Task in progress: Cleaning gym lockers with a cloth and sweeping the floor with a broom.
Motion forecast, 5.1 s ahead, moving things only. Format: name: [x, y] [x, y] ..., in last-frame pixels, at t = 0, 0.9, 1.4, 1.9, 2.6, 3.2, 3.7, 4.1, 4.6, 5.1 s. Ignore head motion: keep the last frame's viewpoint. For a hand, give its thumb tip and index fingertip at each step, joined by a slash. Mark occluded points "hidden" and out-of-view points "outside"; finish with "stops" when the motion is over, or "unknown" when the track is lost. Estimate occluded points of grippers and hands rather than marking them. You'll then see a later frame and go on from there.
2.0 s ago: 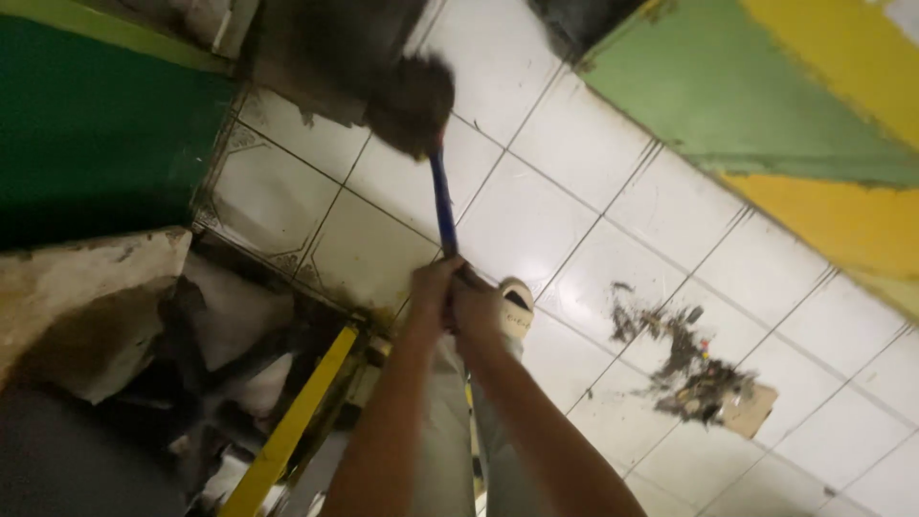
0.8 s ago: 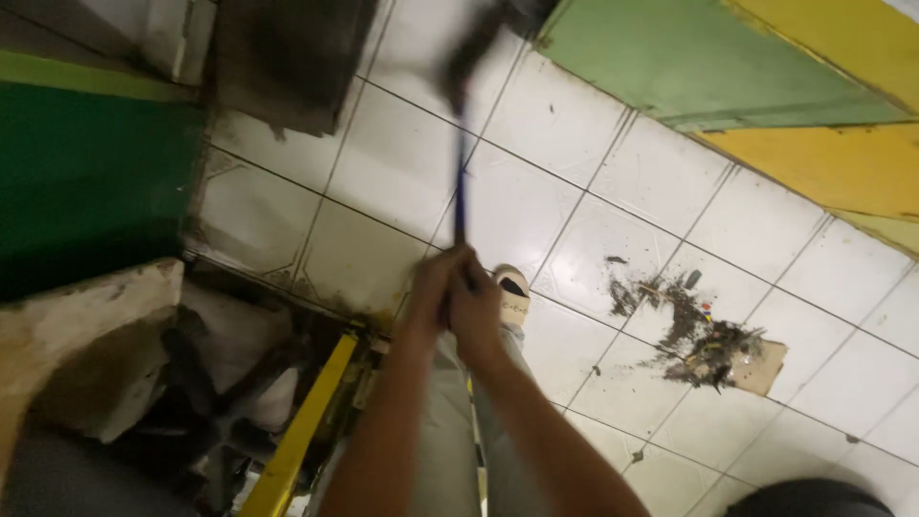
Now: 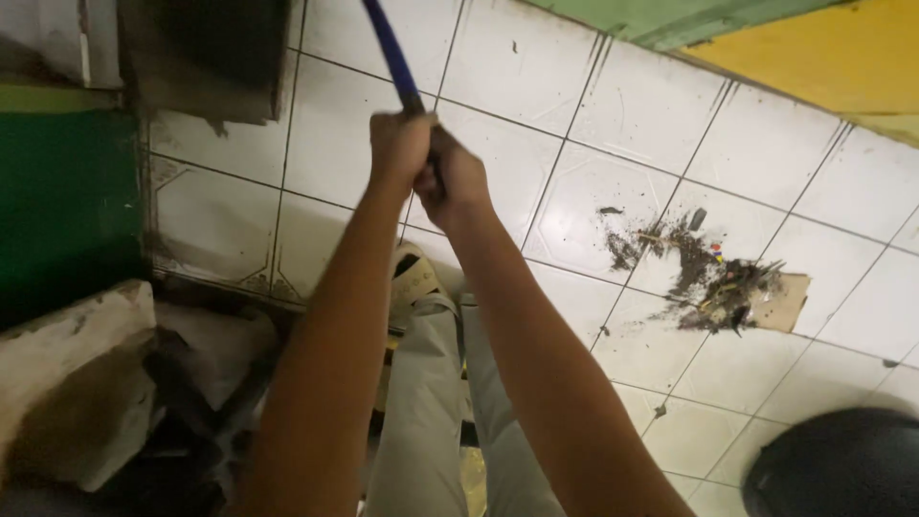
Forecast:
broom with blue handle: [385, 36] [523, 162] [511, 166] [784, 272] [825, 309] [754, 318] [728, 367] [795, 357] [776, 312] [612, 286]
left hand: [434, 114]/[427, 138] [525, 273]/[518, 275] [527, 287]/[520, 295] [740, 378]/[733, 384] [755, 395]/[746, 401] [711, 420]/[706, 425] [745, 466]/[746, 478] [757, 497]/[757, 506] [726, 419]/[719, 428] [618, 364]/[623, 366]
right hand: [433, 137]/[421, 140] [524, 292]/[511, 284] [530, 311]/[517, 291] [720, 388]/[697, 376] [748, 412]/[742, 388] [714, 444]/[705, 423] [772, 500]/[752, 478] outside/[743, 511] [741, 452]/[725, 435] [647, 405]/[636, 382]

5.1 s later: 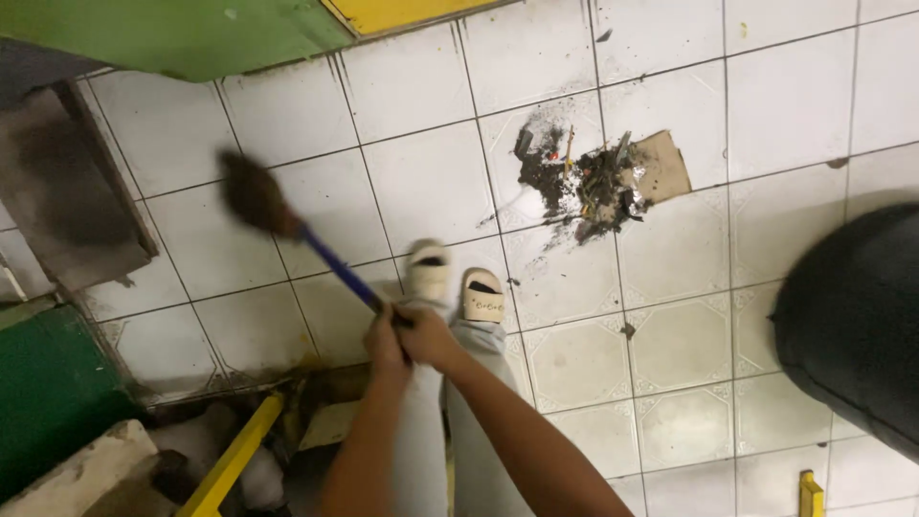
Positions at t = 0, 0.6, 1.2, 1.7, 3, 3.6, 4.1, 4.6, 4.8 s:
broom with blue handle: [316, 244] [515, 123] [722, 64] [745, 67] [820, 107] outside [842, 127] outside [892, 131]
left hand: [393, 303]/[406, 303] [561, 237]/[562, 256] [679, 232]/[670, 229] [700, 262]/[690, 251] [868, 209]/[855, 221] outside [912, 230]/[890, 235] outside outside/[891, 257]
right hand: [401, 326]/[396, 311] [556, 251]/[544, 242] [831, 198]/[824, 171] [878, 193]/[871, 173] [904, 218]/[895, 171] outside outside outside [911, 254]/[902, 251]

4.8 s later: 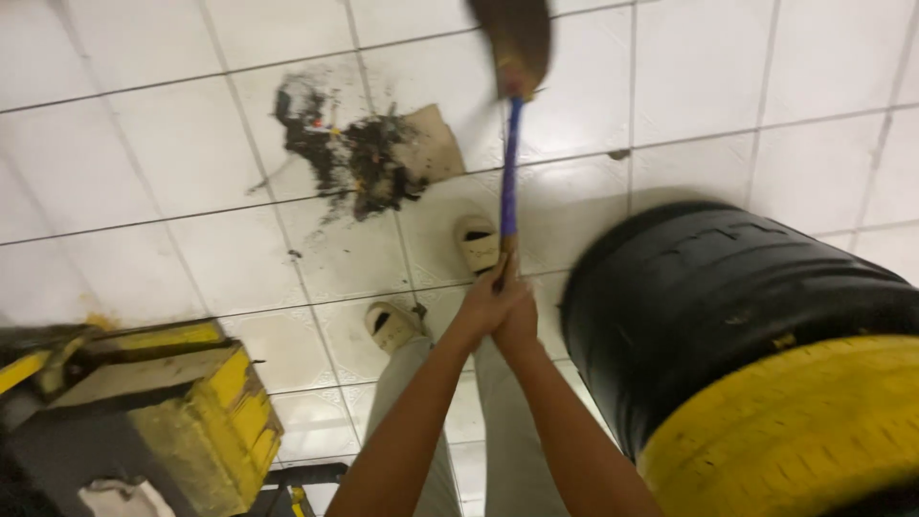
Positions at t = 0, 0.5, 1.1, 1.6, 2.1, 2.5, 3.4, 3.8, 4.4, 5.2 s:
broom with blue handle: [514, 122] [437, 108] [304, 195] [260, 235] [159, 323] [295, 332] [279, 380] [323, 440] [395, 488] [411, 509]
left hand: [529, 284]/[505, 256] [496, 257]/[499, 248] [435, 326]/[436, 316] [337, 296]/[381, 293] [285, 400]/[300, 378] [412, 363]/[410, 354] [357, 378]/[367, 368] [392, 497]/[399, 478] [485, 494]/[499, 485] [494, 500]/[504, 491]
right hand: [542, 254]/[548, 250] [476, 325]/[481, 299] [429, 309]/[433, 282] [394, 286]/[395, 273] [306, 414]/[304, 399] [388, 395]/[386, 391] [361, 396]/[357, 396] outside/[384, 497] outside outside

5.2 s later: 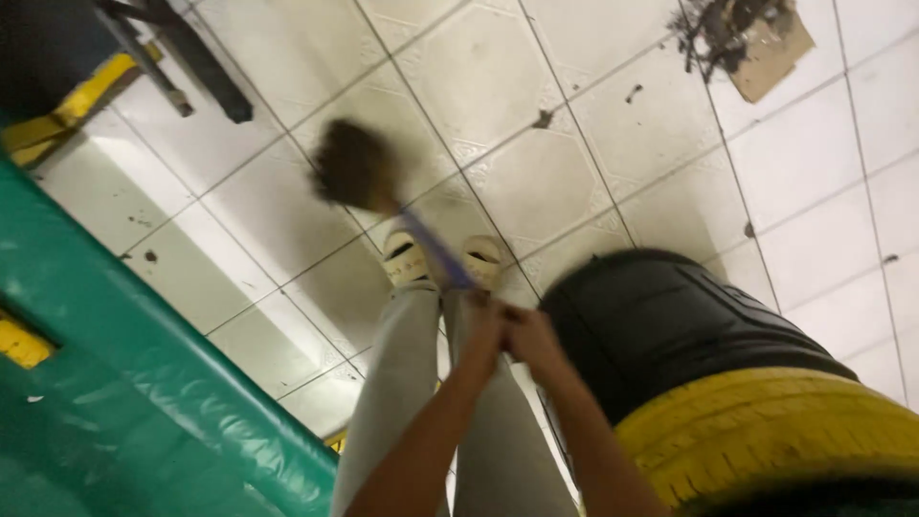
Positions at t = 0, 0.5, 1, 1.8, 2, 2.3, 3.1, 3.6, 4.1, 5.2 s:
broom with blue handle: [411, 223] [635, 168] [355, 205] [51, 90] [34, 54] [48, 126] [106, 239] [227, 249] [243, 251] [162, 275]
green padded bench: [144, 352] [144, 352] [144, 352] [144, 352] [144, 352] [144, 352] [144, 352] [144, 352] [144, 352] [102, 361]
left hand: [507, 304]/[511, 310] [600, 304]/[603, 293] [421, 307]/[431, 316] [121, 174]/[160, 156] [45, 185]/[101, 165] [116, 245]/[156, 229] [187, 289]/[209, 272] [274, 319]/[290, 301] [296, 344]/[310, 325] [121, 347]/[73, 373]
right hand: [507, 324]/[499, 321] [586, 326]/[587, 310] [408, 329]/[407, 314] [115, 185]/[82, 131] [115, 126]/[109, 92] [155, 201]/[131, 170] [191, 359]/[179, 307] [326, 351]/[310, 303] [334, 348]/[320, 305] [213, 369]/[223, 332]

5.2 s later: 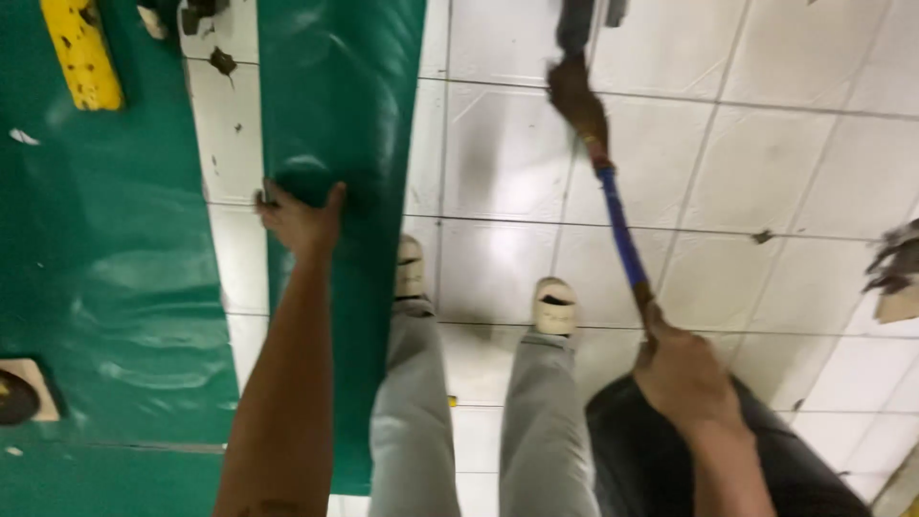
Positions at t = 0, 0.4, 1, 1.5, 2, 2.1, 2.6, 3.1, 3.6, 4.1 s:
broom with blue handle: [612, 194] [549, 175] [566, 201] [472, 234] [590, 237] [661, 262] [649, 283] [805, 365] [730, 250] [911, 226]
green padded bench: [335, 201] [323, 214] [314, 230] [314, 208] [296, 134] [296, 146] stops
left hand: [338, 191]/[266, 184] [277, 219]/[279, 236] [260, 233]/[260, 255] [262, 238]/[250, 237] [386, 261]/[368, 235] [450, 278]/[451, 267] [627, 397]/[616, 375] [723, 421]/[716, 422] [679, 351]/[670, 350] [816, 329]/[804, 339]
right hand: [645, 341]/[649, 302] [564, 309]/[581, 277] [577, 350]/[603, 317] [469, 466]/[488, 422] [606, 385]/[604, 366] [668, 400]/[665, 381] [627, 452]/[626, 418] [739, 452]/[728, 444] [699, 389]/[693, 371] [783, 358]/[781, 347]

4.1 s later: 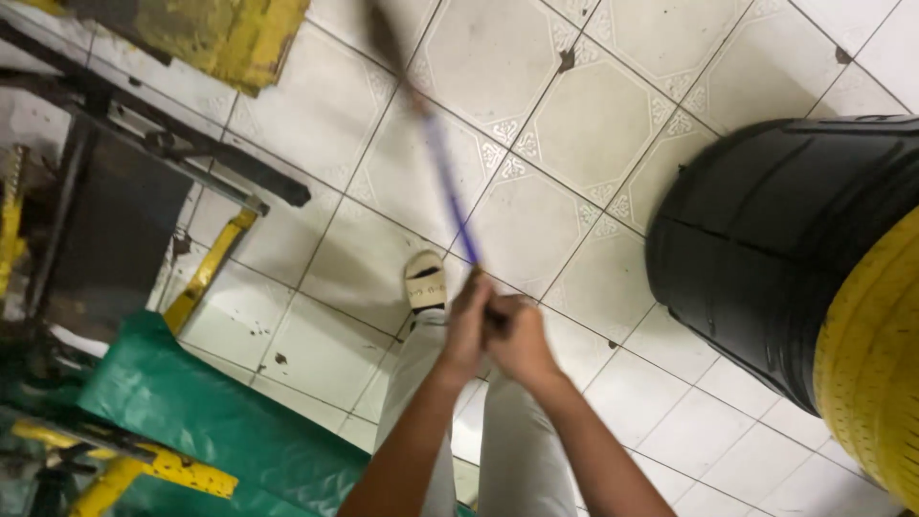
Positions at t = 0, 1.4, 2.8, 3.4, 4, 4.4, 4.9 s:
broom with blue handle: [438, 151] [467, 202] [665, 345] [620, 425] [679, 356] [749, 511] [738, 488]
left hand: [480, 277]/[490, 284] [515, 305]/[497, 288] [638, 381]/[642, 387] [600, 469]/[600, 468] [642, 471]/[628, 426] outside outside
right hand: [487, 319]/[484, 308] [528, 343]/[518, 310] [643, 406]/[638, 387] [595, 487]/[596, 461] [634, 482]/[649, 445] outside outside

